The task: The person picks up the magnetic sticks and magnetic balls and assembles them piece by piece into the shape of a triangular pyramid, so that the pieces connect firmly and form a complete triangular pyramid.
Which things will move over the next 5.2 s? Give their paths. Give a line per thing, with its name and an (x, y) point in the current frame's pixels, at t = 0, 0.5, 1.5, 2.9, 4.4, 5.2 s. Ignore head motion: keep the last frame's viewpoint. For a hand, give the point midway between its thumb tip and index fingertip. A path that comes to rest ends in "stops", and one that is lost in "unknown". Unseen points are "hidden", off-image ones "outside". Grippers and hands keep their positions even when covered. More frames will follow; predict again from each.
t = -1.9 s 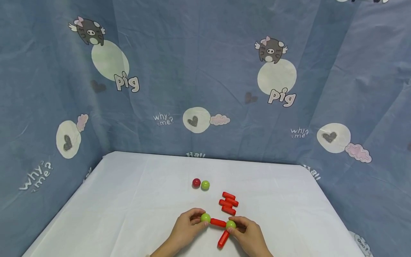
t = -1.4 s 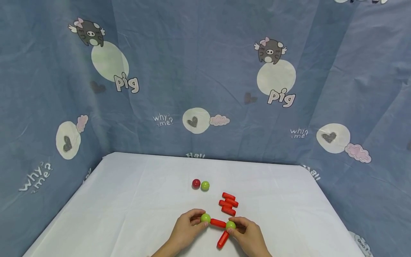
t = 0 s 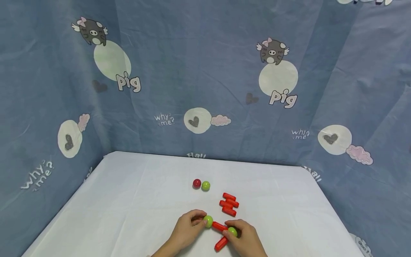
red magnetic stick: (229, 211) (229, 211) (229, 211) (229, 211) (228, 209) (218, 208)
left hand: (202, 217) (204, 219) (208, 211) (219, 208) (219, 207) (209, 207)

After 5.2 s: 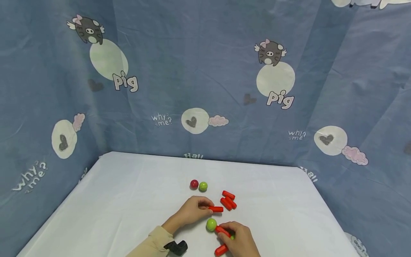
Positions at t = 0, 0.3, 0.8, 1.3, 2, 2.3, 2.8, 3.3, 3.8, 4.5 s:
red magnetic stick: (216, 209) (212, 210) (204, 211) (201, 216) (199, 223) (201, 224) (201, 226) stops
left hand: (207, 208) (203, 209) (196, 211) (192, 216) (191, 223) (192, 225) (193, 228) stops

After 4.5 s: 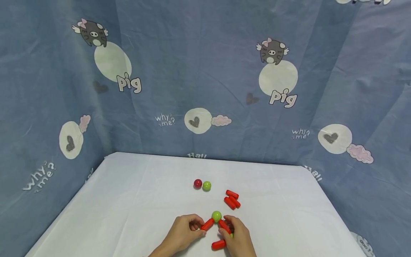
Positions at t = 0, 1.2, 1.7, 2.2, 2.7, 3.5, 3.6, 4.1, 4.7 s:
green magnetic ball: (232, 235) (228, 241) (227, 241) (230, 245) stops
left hand: (200, 228) (200, 228) (200, 228) (201, 228) (201, 228) (190, 205) (189, 202) (188, 190) (190, 184)
right hand: (214, 221) (210, 230) (210, 228) (215, 216) (208, 214) stops

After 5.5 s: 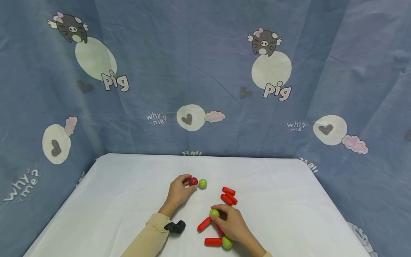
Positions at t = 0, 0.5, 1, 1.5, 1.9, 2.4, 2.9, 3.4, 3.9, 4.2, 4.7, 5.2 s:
dark red magnetic ball: (193, 181) (192, 182) (192, 184) (190, 187) (189, 194) (188, 207) (190, 219) (190, 224) (191, 225) stops
left hand: (188, 180) (188, 180) (187, 182) (185, 187) (184, 193) (185, 206) (187, 218) (187, 222) (188, 224) stops

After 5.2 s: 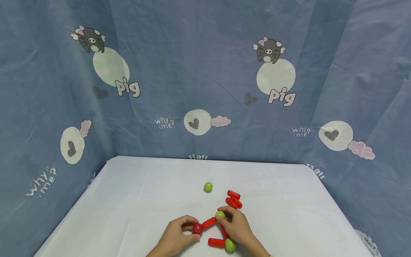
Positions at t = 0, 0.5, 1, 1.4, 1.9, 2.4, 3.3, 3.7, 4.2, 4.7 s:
green magnetic ball: (230, 245) (230, 245) (230, 245) (230, 245) (231, 242) (230, 238) (228, 238) stops
red magnetic stick: (224, 232) (224, 232) (224, 232) (224, 232) (224, 228) (223, 226) stops
right hand: (211, 213) (211, 213) (215, 213) (219, 223) (219, 240) (219, 237) stops

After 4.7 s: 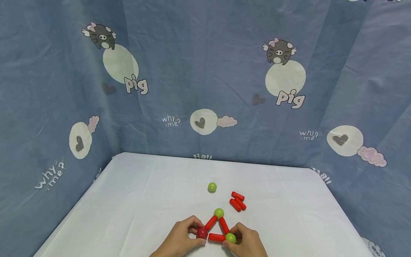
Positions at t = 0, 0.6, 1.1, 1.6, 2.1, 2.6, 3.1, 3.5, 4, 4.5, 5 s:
right hand: (220, 237) (219, 237) (219, 237) (229, 223) (234, 218) (235, 214) (235, 208) (233, 207) (232, 207) (231, 206) (232, 203)

